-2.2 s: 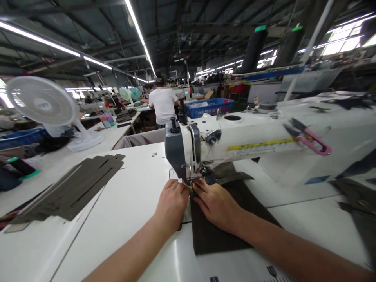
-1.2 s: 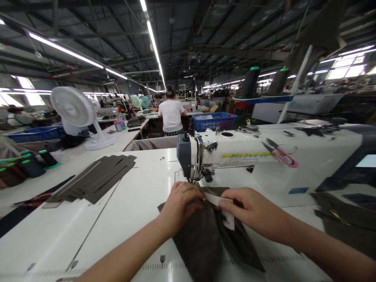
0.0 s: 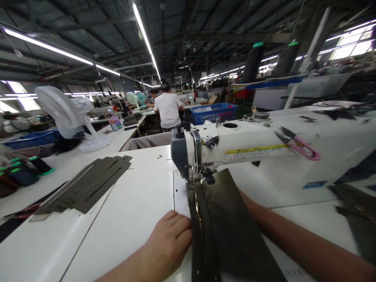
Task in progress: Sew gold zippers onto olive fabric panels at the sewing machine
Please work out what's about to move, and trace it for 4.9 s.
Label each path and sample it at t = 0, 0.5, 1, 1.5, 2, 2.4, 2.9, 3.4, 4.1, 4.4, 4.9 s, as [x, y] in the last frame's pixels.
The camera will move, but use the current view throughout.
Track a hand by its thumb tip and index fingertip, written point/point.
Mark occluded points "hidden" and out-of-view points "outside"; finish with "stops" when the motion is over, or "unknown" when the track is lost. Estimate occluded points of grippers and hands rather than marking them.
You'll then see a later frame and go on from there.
olive fabric panel with gold zipper: [222, 227] [228, 228] [228, 231] [231, 228] [226, 226] [226, 227] [226, 221] [226, 219] [219, 205] [217, 197] [217, 190]
left hand: [190, 237]/[196, 245] [194, 214]/[199, 210] [193, 213]/[198, 210] [192, 205]/[195, 206] [192, 206]/[201, 201] [194, 205]/[201, 202] [194, 207]/[201, 203] [192, 223]/[202, 213] [192, 209]/[201, 205] [191, 199]/[198, 198] [187, 202]/[196, 198]

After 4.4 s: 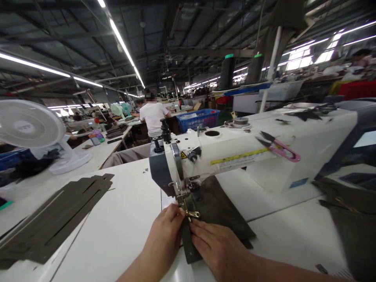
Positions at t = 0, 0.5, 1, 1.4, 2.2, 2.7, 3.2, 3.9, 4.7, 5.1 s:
olive fabric panel with gold zipper: [210, 215] [210, 206] [207, 209] [210, 205] [209, 206] [209, 200] [203, 196] [208, 197] [204, 194] [205, 194]
left hand: [182, 221]/[190, 219] [178, 225]/[188, 219] [178, 240]/[190, 214] [181, 239]/[191, 219] [184, 243]/[195, 234] [181, 228]/[192, 221] [185, 219]/[181, 218] [183, 230]/[192, 224] [181, 220]/[186, 222] [182, 216]/[186, 216]
right hand: [199, 244]/[188, 239] [195, 220]/[194, 221] [188, 204]/[193, 203] [189, 194]/[192, 197] [200, 250]/[188, 235] [196, 230]/[186, 220] [191, 210]/[191, 217] [198, 228]/[187, 218] [194, 215]/[185, 209] [193, 209]/[185, 208]

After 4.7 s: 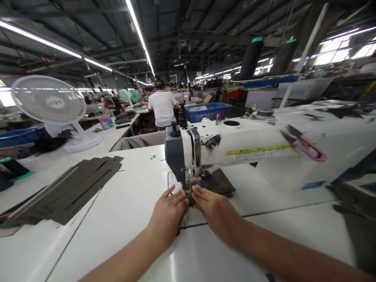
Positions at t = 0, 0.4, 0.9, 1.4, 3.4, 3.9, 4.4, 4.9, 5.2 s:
olive fabric panel with gold zipper: [211, 183] [212, 183] [212, 182] [213, 182] [227, 224] [224, 210] [234, 218] [228, 213] [229, 208]
left hand: [187, 204]/[191, 206] [187, 201]/[191, 201] [186, 199]/[191, 199] [185, 196]/[189, 199] [209, 251]/[217, 255] [258, 267]/[265, 243] [199, 217]/[204, 215] [190, 202]/[192, 202] [189, 200]/[193, 202]

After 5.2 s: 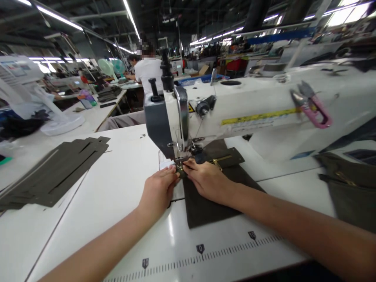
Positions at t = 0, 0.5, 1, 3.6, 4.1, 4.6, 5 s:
olive fabric panel with gold zipper: [351, 188] [351, 188] [351, 188] [351, 188] outside [235, 236] [224, 231]
olive slotted zipper facing strip: hidden hidden hidden hidden hidden [98, 193] [100, 209]
olive slotted zipper facing strip: hidden hidden hidden hidden hidden [84, 202] [84, 217]
left hand: [178, 177]/[182, 178] [179, 175]/[182, 177] [178, 172]/[180, 176] [31, 224]/[40, 207] unknown
right hand: [190, 175]/[183, 171] [190, 173]/[181, 170] [189, 170]/[183, 170] [283, 257]/[279, 225] outside outside [247, 235]/[239, 228]

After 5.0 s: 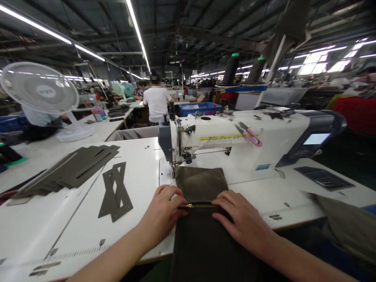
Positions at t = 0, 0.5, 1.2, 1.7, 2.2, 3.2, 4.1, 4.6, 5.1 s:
olive fabric panel with gold zipper: [204, 215] [201, 206] [214, 215] [216, 209] [213, 205] [208, 208] [205, 206] [210, 188] [211, 193]
olive slotted zipper facing strip: [117, 190] [117, 190] [117, 190] [117, 190] [117, 190] [154, 216] [183, 216] [176, 205] [181, 208]
left hand: [184, 209]/[188, 206] [201, 208]/[201, 200] [190, 239]/[186, 209] [196, 237]/[190, 190] [199, 237]/[189, 189] [152, 261]/[160, 212] [175, 193]/[181, 190] [174, 194]/[183, 186] [178, 193]/[182, 189]
right hand: [216, 211]/[212, 207] [208, 196]/[206, 201] [178, 185]/[180, 187] [215, 177]/[224, 181] [219, 173]/[214, 174] [190, 196]/[182, 184] [190, 197]/[178, 186] [183, 194]/[176, 179] [187, 200]/[179, 186]

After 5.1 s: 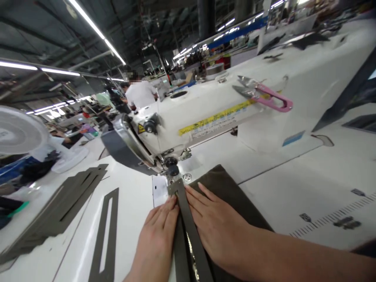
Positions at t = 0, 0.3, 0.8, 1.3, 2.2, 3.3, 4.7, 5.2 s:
olive fabric panel with gold zipper: [220, 219] [215, 222] [205, 201] [204, 202] [206, 204] [203, 188] [194, 171] [199, 171]
olive slotted zipper facing strip: [188, 235] [188, 233] [185, 212] [185, 214] [185, 217] [181, 197] [175, 183] [180, 185]
left hand: [173, 222]/[182, 209] [172, 214]/[180, 207] [171, 199]/[177, 196] [173, 200]/[178, 197] [169, 197]/[173, 195] [169, 204]/[176, 199] [169, 210]/[173, 201] [173, 201]/[177, 203]
right hand: [190, 228]/[176, 206] [191, 220]/[172, 205] [188, 208]/[168, 193] [188, 207]/[170, 191] [187, 233]/[173, 216] [188, 235]/[178, 231] [174, 181]/[177, 186] [178, 176]/[179, 178]

